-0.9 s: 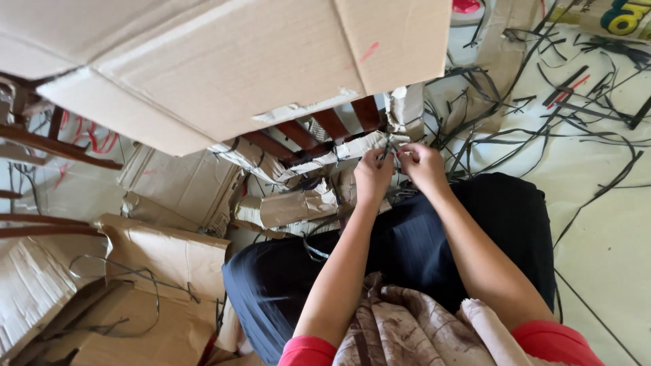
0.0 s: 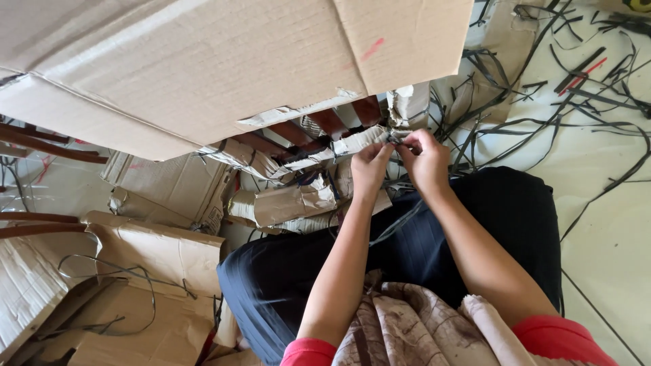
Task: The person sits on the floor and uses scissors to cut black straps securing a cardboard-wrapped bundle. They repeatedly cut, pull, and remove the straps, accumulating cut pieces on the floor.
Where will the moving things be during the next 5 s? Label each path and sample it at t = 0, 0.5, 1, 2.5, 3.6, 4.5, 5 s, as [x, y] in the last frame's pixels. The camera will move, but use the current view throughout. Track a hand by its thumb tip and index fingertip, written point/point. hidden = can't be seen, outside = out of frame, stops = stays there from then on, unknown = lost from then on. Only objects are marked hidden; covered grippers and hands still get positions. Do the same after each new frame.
black plastic strap: [395, 141] [393, 142] [394, 148] [384, 140] [392, 149] [375, 154] [375, 151]
left hand: [390, 146]/[391, 148] [393, 152]/[394, 152] [388, 153]/[389, 151] [355, 144]/[360, 144] [394, 153]/[400, 160] [366, 145]/[376, 143] [367, 154]/[374, 147]
right hand: [399, 145]/[405, 138] [400, 147]/[398, 138] [398, 149]/[399, 143] [411, 135]/[415, 139] [397, 179]/[401, 183] [466, 187]/[464, 174] [460, 181]/[451, 178]

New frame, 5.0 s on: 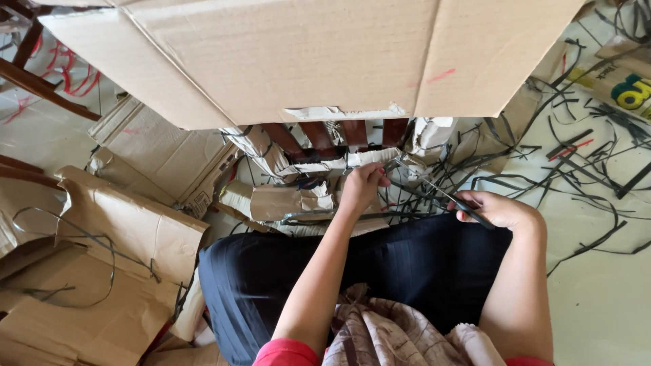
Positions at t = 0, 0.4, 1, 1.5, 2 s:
black-handled scissors: [450, 200] [443, 200] [425, 192] stops
left hand: [377, 172]/[384, 167] [378, 174]/[385, 167] [383, 180]/[395, 183] [382, 180]/[390, 188] [387, 180]/[391, 180]
right hand: [456, 216]/[448, 211] [455, 218]/[450, 215] [431, 203]/[435, 212] [432, 209]/[437, 214] [445, 208]/[441, 219]

